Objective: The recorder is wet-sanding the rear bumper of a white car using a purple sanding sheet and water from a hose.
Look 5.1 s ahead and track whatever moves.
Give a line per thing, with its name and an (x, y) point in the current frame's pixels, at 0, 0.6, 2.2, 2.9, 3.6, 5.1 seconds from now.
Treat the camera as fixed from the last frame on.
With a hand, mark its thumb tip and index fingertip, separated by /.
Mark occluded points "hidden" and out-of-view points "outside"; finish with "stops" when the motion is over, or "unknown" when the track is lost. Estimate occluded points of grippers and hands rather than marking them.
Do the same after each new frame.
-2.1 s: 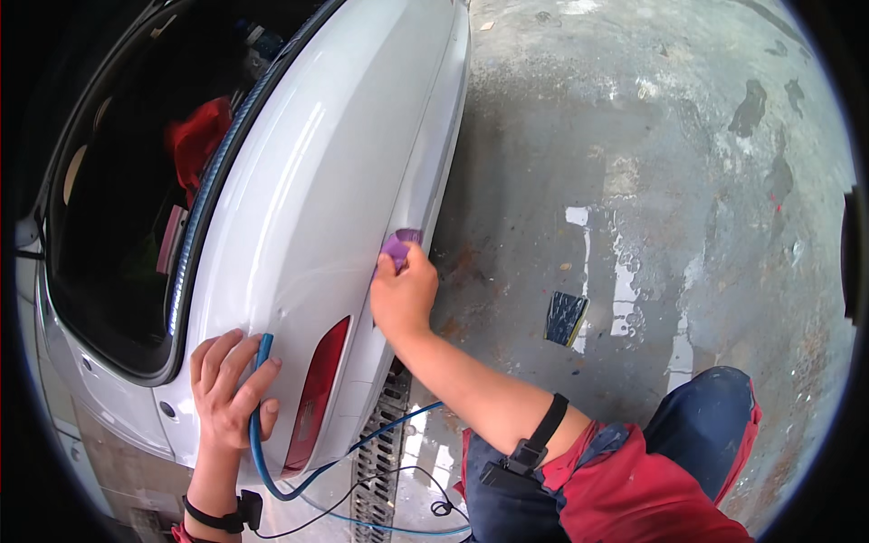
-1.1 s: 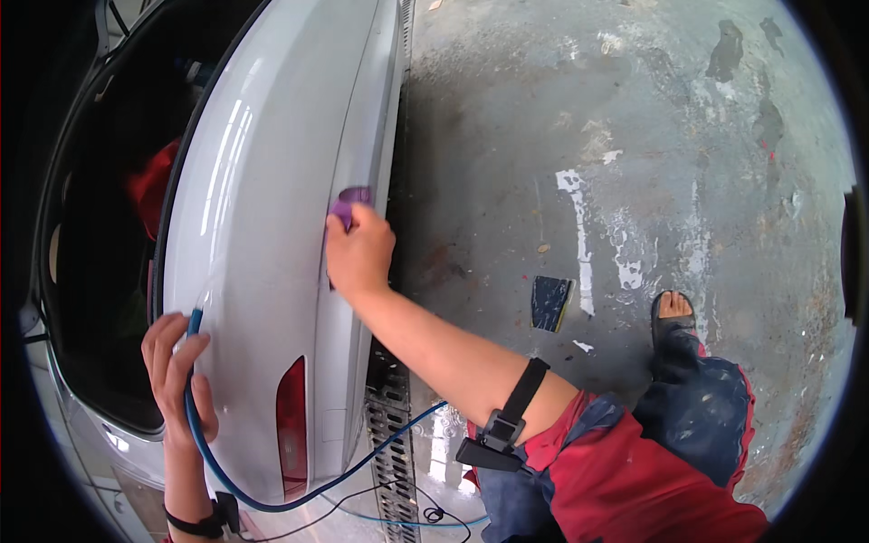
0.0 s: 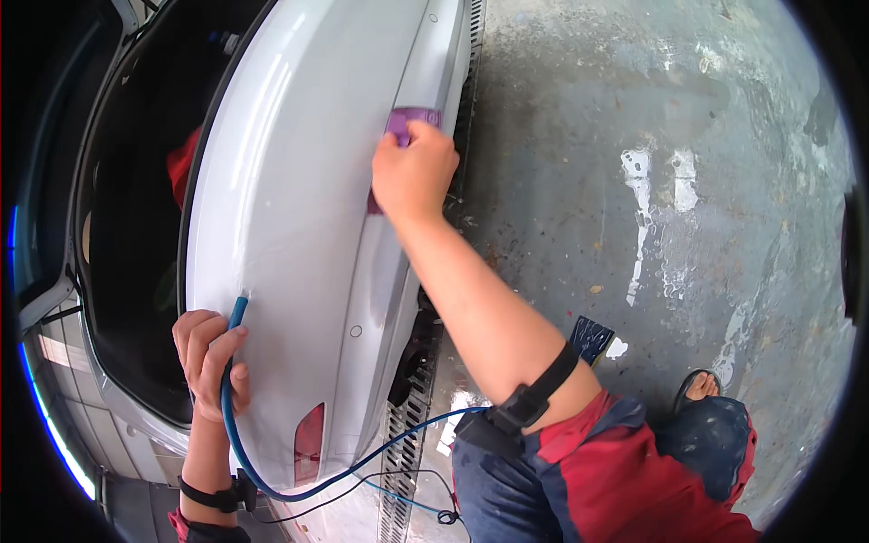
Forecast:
purple sanding sheet: (402, 128) (430, 95) (371, 163) (374, 160) (396, 166) (379, 377)
blue water hose: (239, 452) (233, 442) (222, 406) (219, 402) (233, 417) (237, 428)
left hand: (247, 361)/(235, 333) (237, 355)/(228, 327) (232, 284)/(229, 257) (232, 286)/(227, 260) (247, 268)/(249, 251) (247, 279)/(253, 264)
right hand: (383, 164)/(392, 162) (421, 115)/(420, 113) (350, 200)/(386, 145) (365, 173)/(393, 123) (387, 187)/(405, 141) (359, 384)/(357, 326)

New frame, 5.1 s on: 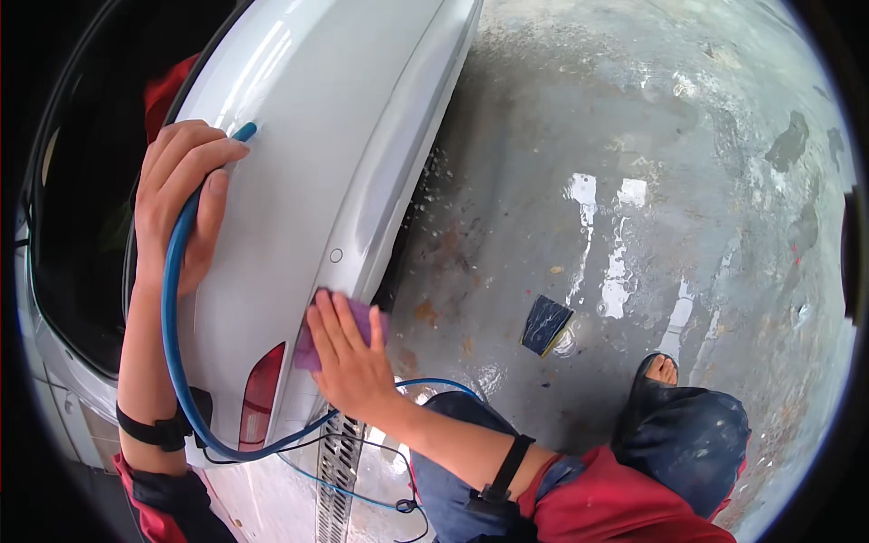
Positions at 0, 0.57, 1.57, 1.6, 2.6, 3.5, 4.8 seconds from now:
purple sanding sheet: (339, 333) (372, 188) (398, 123) (389, 144) (389, 202) (414, 126) (388, 226)
blue water hose: (174, 367) (178, 358) (192, 360) (193, 362) (208, 385) (206, 367) (210, 382)
left hand: (226, 165)/(237, 152) (230, 178)/(238, 165) (239, 176)/(235, 158) (239, 177)/(237, 159) (240, 179)/(239, 160) (244, 186)/(244, 168) (242, 178)/(242, 159)
right hand: (315, 342)/(322, 270) (360, 221)/(381, 154) (392, 136)/(417, 90) (387, 155)/(410, 103) (385, 231)/(387, 172) (424, 139)/(423, 96) (392, 250)/(376, 196)

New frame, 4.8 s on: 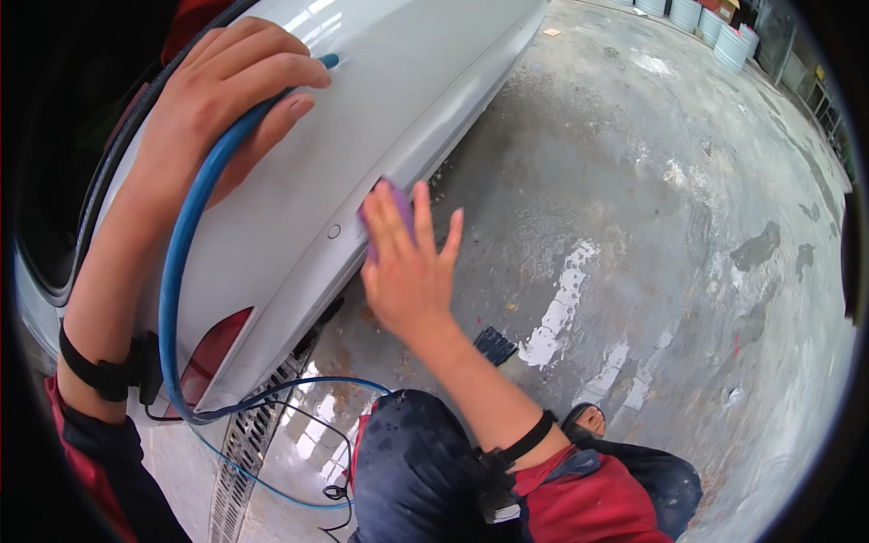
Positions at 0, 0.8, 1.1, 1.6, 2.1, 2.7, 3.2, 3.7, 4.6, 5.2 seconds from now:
purple sanding sheet: (391, 213) (388, 223) (373, 247) (376, 241) (405, 193) (340, 296) (380, 228) (472, 242) (268, 251) (274, 240)
blue water hose: (167, 326) (148, 338) (152, 348) (121, 358) (132, 353) (140, 357) (137, 355) (134, 354) (132, 348) (132, 342)
left hand: (299, 97)/(304, 78) (292, 127)/(295, 123) (286, 131)/(290, 130) (219, 198)/(239, 179) (211, 219)/(221, 195) (220, 217)/(222, 196) (214, 220)/(224, 190) (208, 212)/(218, 183) (195, 190)/(202, 166) (190, 199)/(204, 164)
right hand: (386, 239)/(391, 179) (379, 250)/(388, 189) (372, 257)/(375, 198) (375, 260)/(381, 200) (373, 258)/(382, 192) (326, 317)/(328, 249) (357, 263)/(367, 202) (481, 241)/(481, 229) (257, 323)/(311, 244) (268, 302)/(325, 225)

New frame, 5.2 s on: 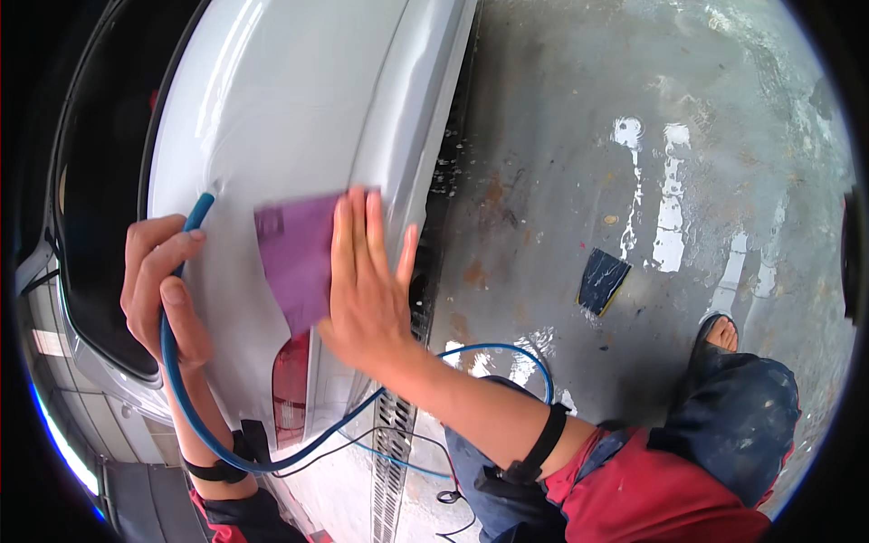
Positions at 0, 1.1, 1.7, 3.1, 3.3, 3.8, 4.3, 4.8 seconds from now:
purple sanding sheet: (310, 255) (339, 220) (337, 250) (359, 225) (352, 280) (361, 198) (351, 287) (356, 189)
blue water hose: (181, 396) (185, 400) (186, 403) (196, 415) (196, 415) (196, 412) stops
left hand: (174, 277)/(193, 235) (189, 281)/(203, 245) (197, 285)/(208, 251) (216, 299)/(219, 267) stops
right hand: (331, 310)/(348, 220) (340, 274)/(377, 193) (324, 270)/(372, 193) (370, 277)/(384, 194) (365, 291)/(377, 210) (373, 290)/(383, 206) (375, 294)/(378, 218) (362, 264)/(376, 181)

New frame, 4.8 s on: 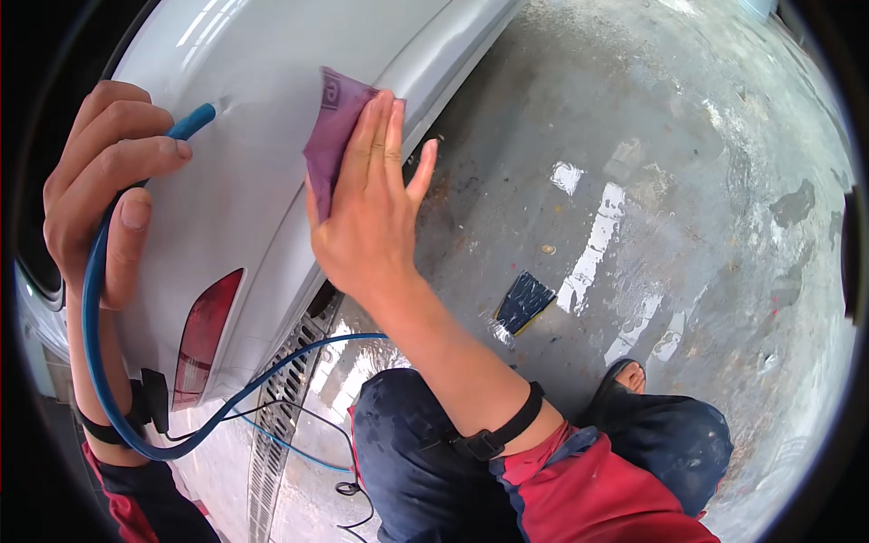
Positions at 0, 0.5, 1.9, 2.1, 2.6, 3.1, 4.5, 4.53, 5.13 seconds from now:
purple sanding sheet: (341, 133) (291, 227) (322, 178) (283, 289) (509, 194) (336, 233) (365, 186) (353, 207) (352, 209)
blue water hose: (92, 353) (91, 361) (91, 359) (99, 369) (95, 379) (77, 356) (85, 342) stops
left hand: (160, 199)/(170, 164) (156, 189)/(166, 161) (148, 188)/(160, 149) (149, 187)/(164, 148) (164, 221)/(173, 190) (162, 228)/(170, 203) (175, 202)/(172, 181) stops
right hand: (315, 217)/(368, 132) (286, 242)/(343, 154) (329, 233)/(362, 139) (316, 322)/(315, 247) (523, 188)/(516, 175) (326, 264)/(324, 189) (316, 245)/(343, 158) (314, 251)/(340, 163) (316, 257)/(333, 174)

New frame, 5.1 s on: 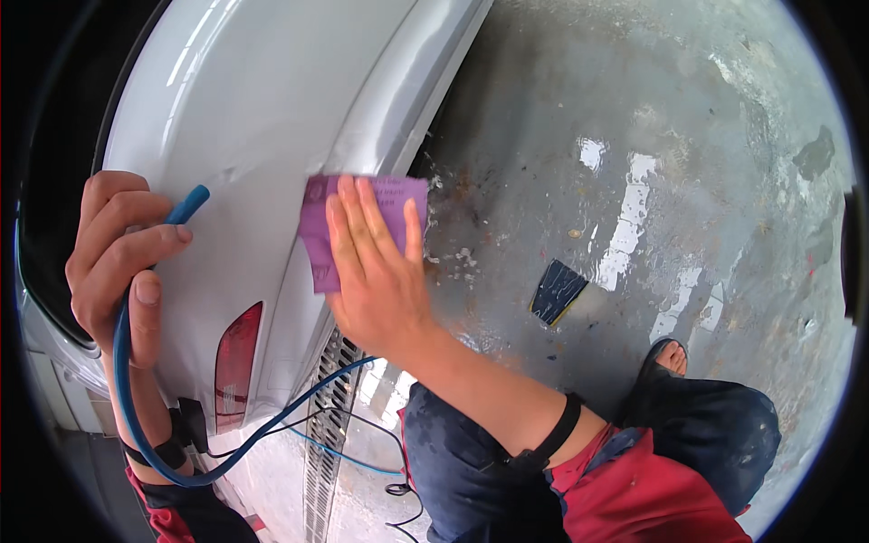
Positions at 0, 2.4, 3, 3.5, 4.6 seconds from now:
purple sanding sheet: (360, 231) (380, 212) (402, 177) (381, 220) (431, 105)
right hand: (333, 281)/(334, 200) (403, 242)/(351, 197) (401, 258)/(362, 203) (398, 251)/(356, 194) (409, 177)/(395, 109)

